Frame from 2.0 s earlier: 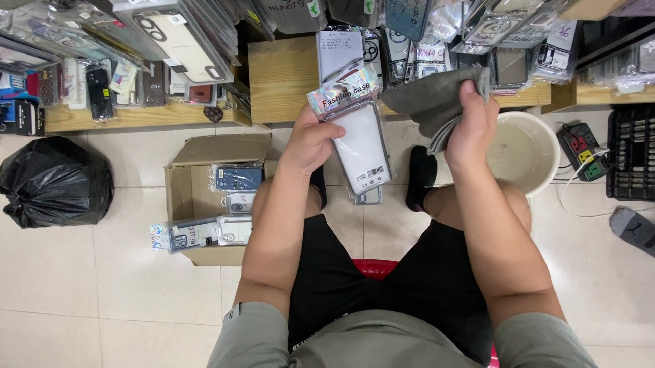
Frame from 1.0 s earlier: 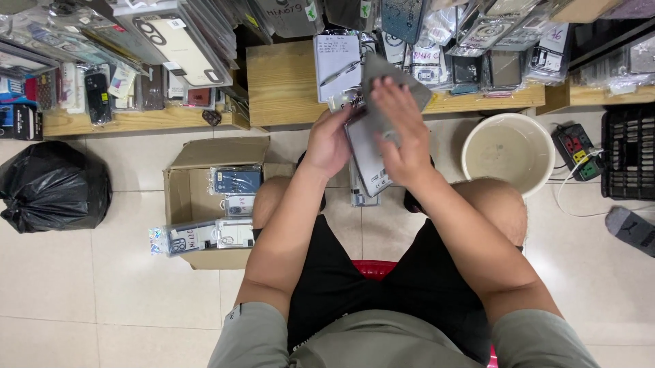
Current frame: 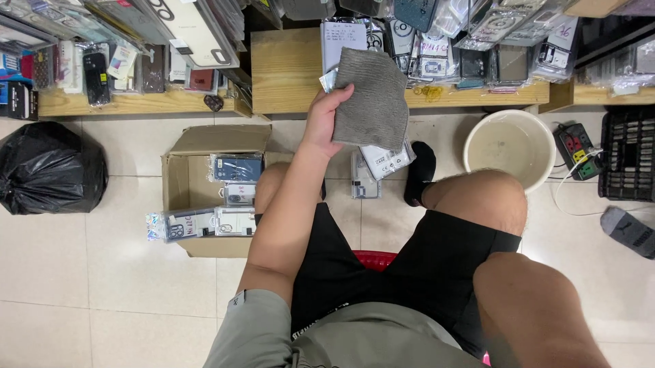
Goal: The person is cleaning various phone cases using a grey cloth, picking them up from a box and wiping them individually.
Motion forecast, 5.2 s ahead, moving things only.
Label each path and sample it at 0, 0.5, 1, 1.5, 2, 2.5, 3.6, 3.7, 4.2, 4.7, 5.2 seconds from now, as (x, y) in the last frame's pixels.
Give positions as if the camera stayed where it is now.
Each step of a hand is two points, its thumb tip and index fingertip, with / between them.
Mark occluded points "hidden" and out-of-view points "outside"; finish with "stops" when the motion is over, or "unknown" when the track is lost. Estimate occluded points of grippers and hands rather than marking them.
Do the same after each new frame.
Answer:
grey cloth: (372, 99) (372, 101) (363, 96) (417, 83) (386, 80) (432, 77) (383, 94) (389, 89) (393, 83) (410, 81) (391, 99)
phone case in holographic-top plastic bag: (377, 145) (376, 148) (361, 132) (359, 121) (370, 140) (366, 129) (359, 149) (359, 147) (355, 124) (370, 140) (342, 107)
left hand: (353, 85)/(352, 77) (353, 92)/(353, 83) (352, 76)/(355, 84) (354, 105)/(356, 86) (376, 129)/(393, 100) (359, 114)/(366, 91) (339, 133)/(348, 92) (340, 130)/(346, 89) (343, 105)/(345, 82) (364, 111)/(368, 99) (318, 76)/(319, 65)
right hand: (538, 245)/(483, 220) (419, 128)/(414, 128) (339, 145)/(354, 84) (437, 72)/(422, 66) (388, 104)/(386, 60) (422, 84)/(418, 85) (404, 120)/(369, 93) (409, 106)/(381, 80) (409, 108)/(388, 73) (419, 81)/(413, 94) (362, 106)/(371, 106)

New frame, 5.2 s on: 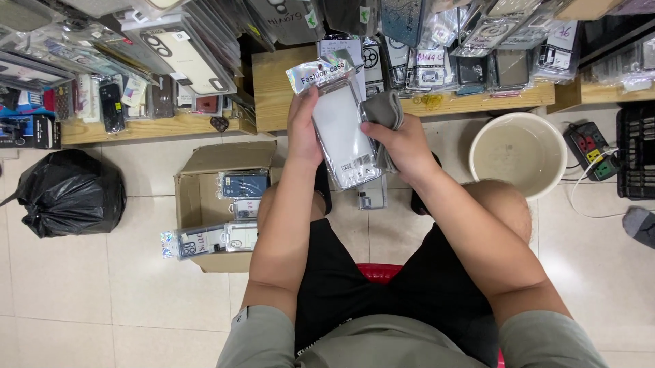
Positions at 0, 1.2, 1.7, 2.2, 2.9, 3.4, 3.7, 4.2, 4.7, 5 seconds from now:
grey cloth: (384, 112) (369, 126) (357, 134) (389, 111) (362, 123) (417, 95) (375, 110) (366, 109) (406, 81) (373, 118)
phone case in holographic-top plastic bag: (338, 123) (317, 92) (309, 93) (353, 108) (335, 98) (364, 114) (322, 94) (358, 137) (388, 149) (348, 107)
left hand: (312, 94)/(314, 84) (304, 83)/(309, 76) (294, 77)/(301, 78) (346, 92)/(351, 98) (314, 87)/(332, 83) (341, 102)/(355, 107) (299, 85)/(318, 78) (344, 105)/(370, 99) (388, 127)/(401, 109) (329, 87)/(350, 88)
right hand: (356, 121)/(365, 120) (385, 124)/(387, 144) (361, 150)/(347, 122) (387, 114)/(381, 83) (369, 143)/(351, 112) (434, 85)/(425, 95) (359, 165)/(346, 121) (348, 142)/(343, 102) (427, 68)/(426, 77) (369, 147)/(356, 107)

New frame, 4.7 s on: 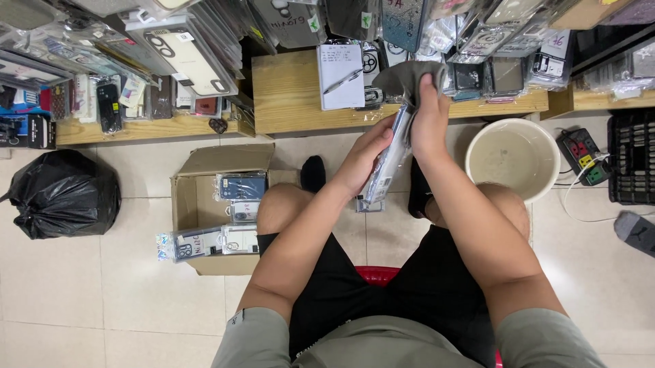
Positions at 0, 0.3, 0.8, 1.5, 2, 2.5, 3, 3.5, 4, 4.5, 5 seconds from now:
grey cloth: (407, 84) (377, 118) (377, 98) (369, 114) (389, 111) (391, 95) (390, 101) (400, 97) (425, 97) (438, 81) (376, 105)
phone case in holographic-top plastic bag: (390, 150) (350, 109) (369, 141) (366, 154) (372, 143) (370, 148) (375, 154) (380, 157) (376, 124) (370, 110) (372, 115)
left hand: (391, 129)/(403, 111) (332, 89)/(352, 90) (371, 121)/(391, 123) (371, 147)/(380, 142) (375, 149)/(376, 154) (369, 134)/(384, 107) (371, 147)/(383, 120) (376, 155)/(384, 107) (369, 116)/(350, 91) (364, 119)/(369, 98) (337, 107)/(365, 89)
right hand: (429, 72)/(427, 80) (373, 147)/(360, 107) (372, 122)/(367, 84) (364, 135)/(352, 106) (397, 107)/(380, 93) (386, 135)/(375, 95) (391, 106)/(386, 97) (404, 94)/(398, 114) (408, 83)/(404, 94) (470, 90)/(460, 84) (349, 146)/(344, 105)

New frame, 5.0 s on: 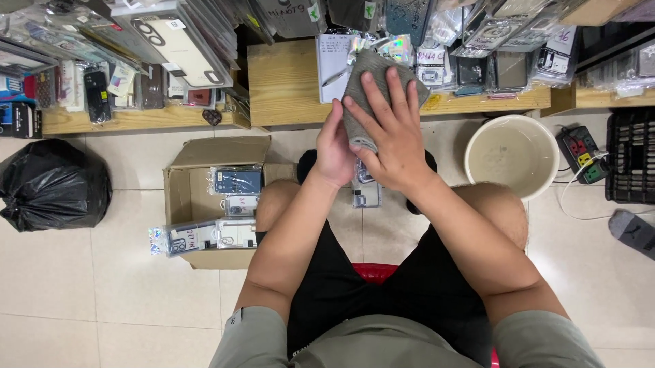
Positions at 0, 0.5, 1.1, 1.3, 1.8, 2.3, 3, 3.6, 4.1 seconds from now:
grey cloth: (379, 100) (344, 140) (389, 124) (419, 91) (384, 95) (360, 123) (345, 131) (410, 83) (377, 112)
phone case in holographic-top plastic bag: (374, 110) (317, 78) (313, 74) (360, 91) (372, 118) (348, 80) (320, 74) (369, 108) (376, 121)
left hand: (337, 101)/(367, 83) (307, 89)/(321, 61) (294, 79)/(290, 55) (349, 100)/(334, 62) (351, 117)/(356, 82) (322, 102)/(325, 75) (296, 88)/(294, 62) (359, 108)/(366, 74) (360, 129)/(370, 104)
right hand: (349, 143)/(345, 99) (327, 184)/(312, 146) (404, 100)/(397, 114) (421, 114)/(414, 81) (363, 137)/(361, 93) (352, 169)/(337, 119) (339, 171)/(325, 134) (425, 115)/(406, 78) (370, 164)/(347, 119)

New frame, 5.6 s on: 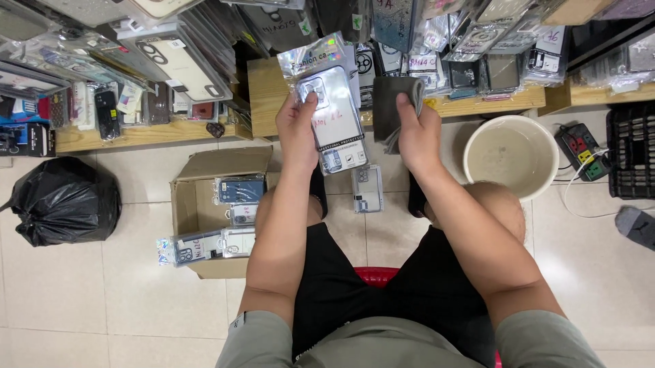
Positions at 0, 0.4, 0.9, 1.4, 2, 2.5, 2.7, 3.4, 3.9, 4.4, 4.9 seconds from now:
grey cloth: (394, 108) (337, 148) (371, 101) (387, 100) (335, 143) (380, 106) (415, 91) (458, 74) (389, 118) (329, 150) (377, 93)
phone case in holographic-top plastic bag: (327, 105) (322, 93) (363, 142) (340, 109) (327, 96) (366, 134) (368, 121) (358, 111) (363, 122) (305, 83) (355, 146)
left hand: (314, 99)/(309, 90) (290, 94)/(299, 75) (346, 122)/(370, 103) (328, 87)/(332, 76) (321, 100)/(327, 85) (365, 116)/(370, 93) (365, 123)/(363, 95) (355, 119)/(348, 96) (365, 122)/(346, 91) (275, 84)/(310, 70) (358, 121)/(383, 130)
right hand: (404, 103)/(399, 109) (333, 174)/(315, 146) (362, 126)/(353, 91) (390, 120)/(378, 89) (337, 161)/(325, 138) (386, 111)/(372, 85) (432, 85)/(420, 91) (510, 70)/(495, 57) (408, 119)/(398, 99) (316, 192)/(298, 161) (361, 119)/(364, 84)

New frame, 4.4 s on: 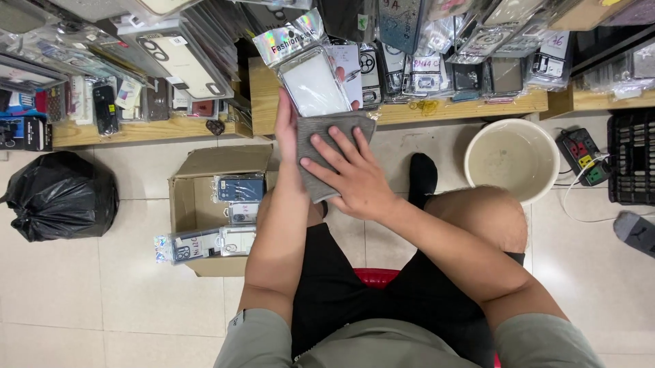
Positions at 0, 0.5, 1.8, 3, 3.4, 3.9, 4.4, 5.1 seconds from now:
grey cloth: (333, 151) (383, 94) (430, 74) (419, 89) (408, 92) (410, 95) (465, 71) (429, 83)
phone case in holographic-top plastic bag: (313, 86) (366, 151) (278, 98) (286, 94) stops
blue-edged phone case in clear box: (366, 195) (366, 195) (366, 195) (366, 195) (366, 195) (357, 194) (400, 123) (353, 79)
left hand: (279, 83)/(314, 69) (362, 122)/(387, 131) (276, 103)/(268, 99) (294, 121)/(279, 123) (340, 166)/(322, 168) (356, 199)/(348, 204) (397, 129)/(401, 125) (338, 93)/(343, 73)
right hand: (318, 194)/(300, 161) (366, 120)/(370, 85) (456, 51)/(465, 57) (449, 62)/(450, 69) (436, 64)/(442, 69) (440, 69)/(439, 73) (495, 46)/(496, 44) (453, 66)/(439, 62)

